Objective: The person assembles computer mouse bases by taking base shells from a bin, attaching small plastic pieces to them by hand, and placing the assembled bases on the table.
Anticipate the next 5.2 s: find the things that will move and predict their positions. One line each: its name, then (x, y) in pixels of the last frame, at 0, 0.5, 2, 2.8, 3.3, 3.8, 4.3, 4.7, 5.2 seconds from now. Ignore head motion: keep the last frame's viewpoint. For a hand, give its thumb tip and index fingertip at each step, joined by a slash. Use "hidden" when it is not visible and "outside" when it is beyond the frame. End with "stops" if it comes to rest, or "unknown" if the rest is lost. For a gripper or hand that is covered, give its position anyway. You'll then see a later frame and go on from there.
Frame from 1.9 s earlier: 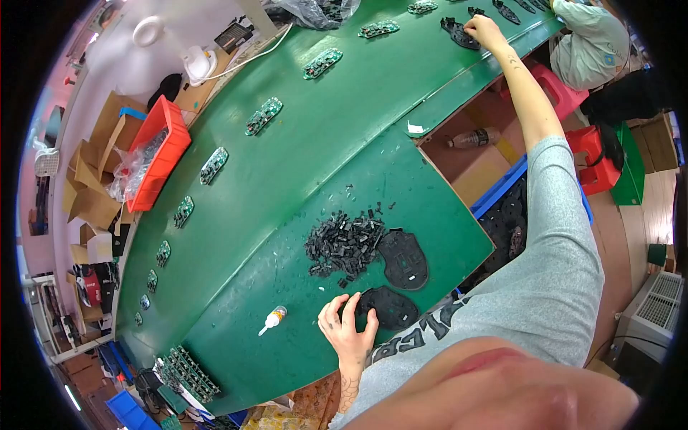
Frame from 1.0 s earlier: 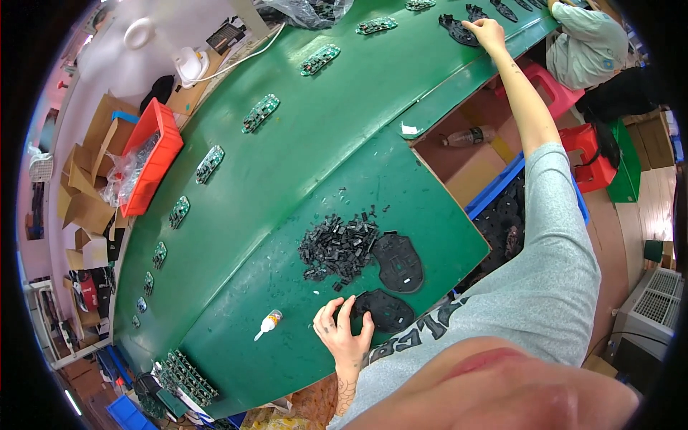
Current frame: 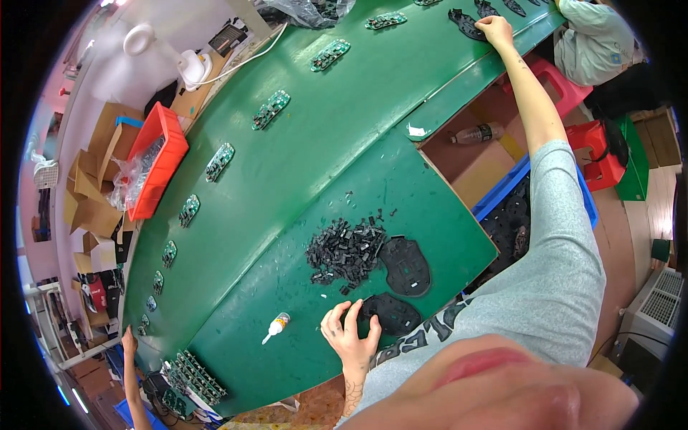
black mouse base shell: (388, 315) (388, 315) (388, 315) (388, 315) (388, 315) (388, 315) (388, 315) (372, 320) (362, 342)
right hand: (476, 23)/(480, 22) (489, 18)/(492, 17) (499, 19)/(507, 22) (484, 21)/(490, 24) (485, 18)/(486, 18) (482, 19)/(486, 20) (493, 50)/(482, 41) (468, 166)/(445, 161) (403, 310)/(398, 307)

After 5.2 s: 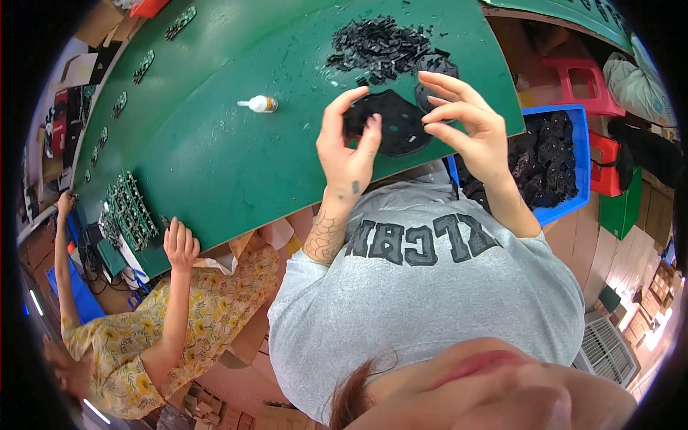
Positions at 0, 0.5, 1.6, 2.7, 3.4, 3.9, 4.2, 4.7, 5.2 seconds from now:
black mouse base shell: (387, 123) (418, 137) outside stops
black mouse base shell: (435, 77) (435, 77) (421, 136) (376, 127) (412, 82) hidden hidden hidden hidden
left hand: (375, 117)/(359, 90) (402, 130)/(390, 94) (407, 126)/(400, 96) (374, 130)/(347, 106) (393, 138)/(355, 86) (367, 142)/(350, 107) (373, 143)/(362, 106) (376, 147)/(369, 113) (440, 192)/(436, 144)
right hand: (436, 120)/(433, 112) (430, 131)/(429, 109) outside (412, 108)/(405, 99) (429, 66)/(419, 55) outside (561, 88)/(561, 88) (496, 133)/(507, 131) (505, 154)/(512, 134)

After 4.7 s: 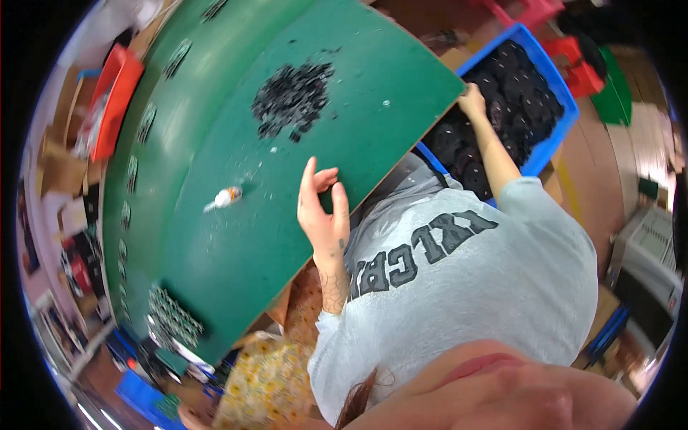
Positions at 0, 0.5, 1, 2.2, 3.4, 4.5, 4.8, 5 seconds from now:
black mouse base shell: hidden (447, 103) (316, 202) (316, 35) hidden hidden hidden hidden
black mouse base shell: hidden hidden hidden hidden hidden (268, 247) (271, 226) (274, 219)
left hand: (334, 184)/(311, 160) (407, 195)/(380, 154) (306, 212)/(288, 202) (319, 178)/(276, 153) (334, 210)/(324, 189) (292, 231)/(296, 217) (303, 209)/(298, 198) (312, 200)/(305, 188)
right hand: (456, 97)/(465, 89) (452, 121)/(450, 97) (342, 108)/(331, 106) (324, 22)/(318, 16) (448, 138)/(450, 128) (302, 131)/(300, 126) (304, 171)/(299, 165) (309, 176)/(307, 169)

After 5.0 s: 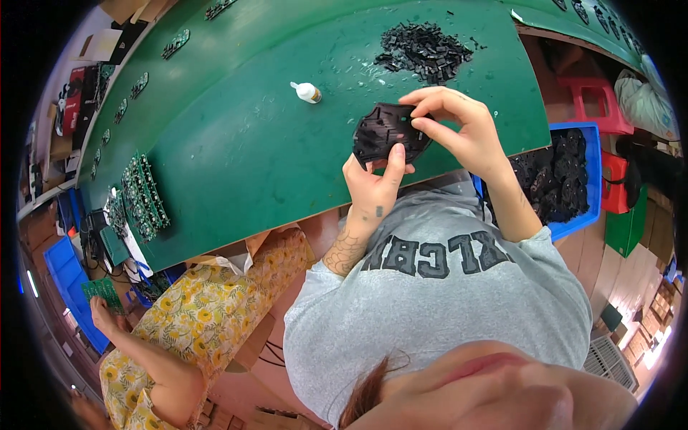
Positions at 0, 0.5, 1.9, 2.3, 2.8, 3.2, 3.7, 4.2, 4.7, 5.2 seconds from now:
black mouse base shell: (391, 134) (421, 96) outside stops
black mouse base shell: hidden hidden hidden (519, 152) (442, 144) (358, 136) (356, 137) (356, 137) (364, 141) (370, 137)
small black plastic piece: hidden hidden hidden hidden hidden hidden (427, 91) (494, 86) (590, 120) hidden
left hand: (400, 147)/(396, 133) (411, 140)/(409, 115) (408, 160)/(417, 148) (405, 149)/(416, 142) (431, 154)/(430, 129) (344, 135)/(351, 138) (348, 135)/(351, 135) (346, 137)/(349, 141) (348, 142)/(357, 140) (356, 137)/(362, 137)
right hand: (420, 124)/(422, 117) (437, 75)/(426, 64) (480, 155)/(478, 147) (521, 168)/(524, 164) (478, 165)/(483, 154) (420, 121)/(420, 103) (430, 107)/(435, 102) (497, 94)/(494, 85) (589, 123)/(593, 116) (546, 120)/(540, 115)

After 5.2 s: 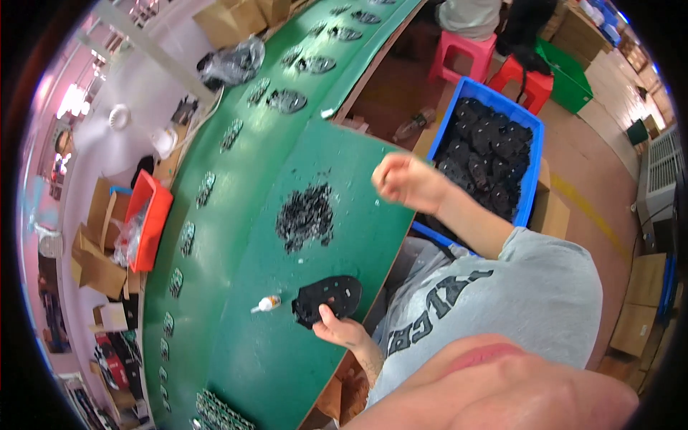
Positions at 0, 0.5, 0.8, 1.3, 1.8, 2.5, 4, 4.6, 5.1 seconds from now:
black mouse base shell: (327, 300) (347, 292) (353, 290) (364, 291) (364, 285) (368, 283) (268, 120) hidden hidden
left hand: (317, 309)/(323, 303) (343, 293)/(342, 284) (348, 292)/(347, 283) (357, 289)/(358, 283) (354, 287)/(354, 279) (359, 283)/(358, 275) (334, 314)/(327, 303) stops
right hand: (385, 178)/(381, 180) (368, 285)/(364, 281) (370, 279)/(365, 274) (379, 281)/(366, 273) (378, 277)/(366, 272) (374, 272)/(370, 271) (272, 110)/(277, 102) (390, 76)/(385, 77) (453, 200)/(452, 185)

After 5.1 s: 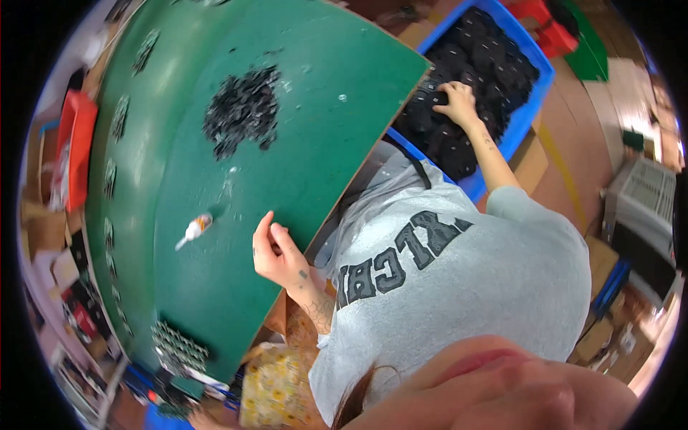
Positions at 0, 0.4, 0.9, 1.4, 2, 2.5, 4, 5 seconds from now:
black mouse base shell: hidden (476, 48) (282, 242) (286, 234) (283, 205) (286, 214) (221, 138) (192, 22)
left hand: (274, 224)/(269, 214) (293, 220)/(293, 208) (291, 219)/(292, 210) (281, 223)/(279, 206) (289, 194)/(269, 176) (295, 200)/(273, 181) (285, 203)/(256, 178) (304, 201)/(280, 177)
right hand: (438, 106)/(443, 90) (495, 61)/(500, 58) (321, 152)/(314, 146) (292, 132)/(283, 129) (306, 165)/(304, 161) (299, 179)/(286, 169) (236, 100)/(237, 91) (472, 57)/(473, 47)

